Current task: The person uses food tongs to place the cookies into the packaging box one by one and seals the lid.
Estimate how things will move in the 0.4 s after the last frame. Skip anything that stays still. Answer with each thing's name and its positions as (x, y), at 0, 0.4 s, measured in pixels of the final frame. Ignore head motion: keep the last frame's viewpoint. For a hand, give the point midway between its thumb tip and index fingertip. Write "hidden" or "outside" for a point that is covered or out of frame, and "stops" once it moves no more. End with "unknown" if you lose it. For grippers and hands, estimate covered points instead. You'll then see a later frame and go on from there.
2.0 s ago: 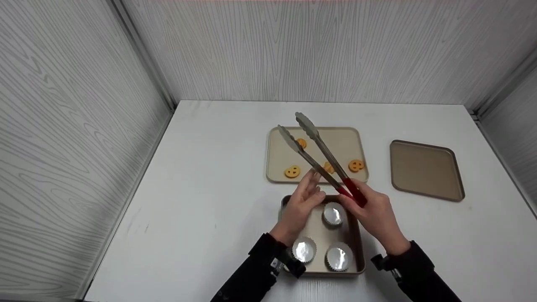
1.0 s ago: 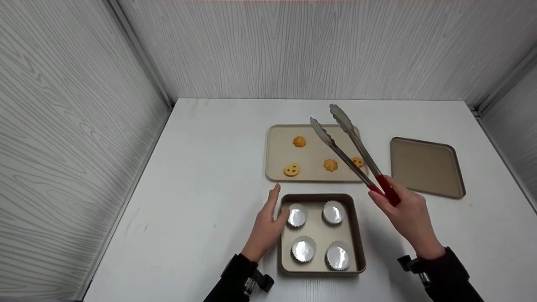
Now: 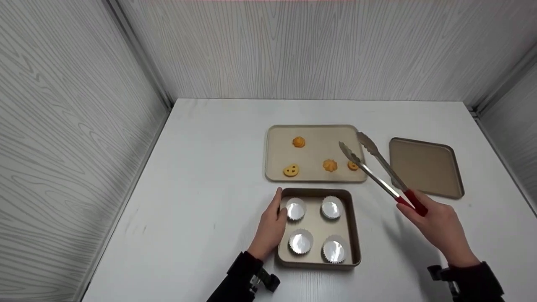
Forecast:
metal tongs with red handle: (387, 180) (376, 188)
right hand: (398, 195) (389, 202)

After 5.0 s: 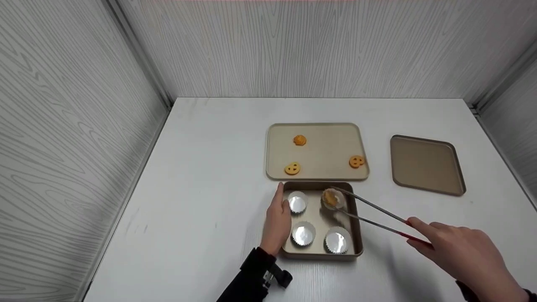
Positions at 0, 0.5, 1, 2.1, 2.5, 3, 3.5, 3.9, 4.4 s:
metal tongs with red handle: (382, 218) (386, 216) (399, 191) (394, 183) (391, 184) (389, 183) stops
right hand: (407, 230) (410, 228) (424, 211) (413, 205) (409, 204) (408, 203) stops

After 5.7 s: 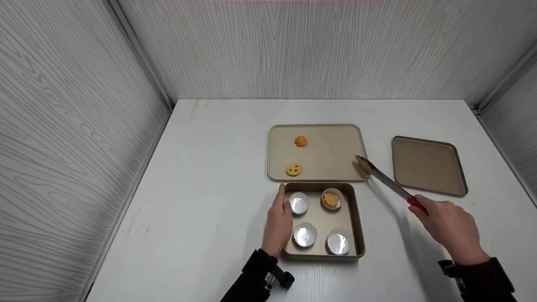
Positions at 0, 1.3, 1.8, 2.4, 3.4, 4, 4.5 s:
metal tongs with red handle: (393, 185) (357, 192) (337, 207) (332, 212) (334, 213) (344, 209) (351, 193)
smiley-face cookie: (362, 164) (324, 167) hidden hidden (296, 202) stops
right hand: (410, 206) (377, 210) (360, 224) (354, 228) (357, 231) (366, 227) (372, 212)

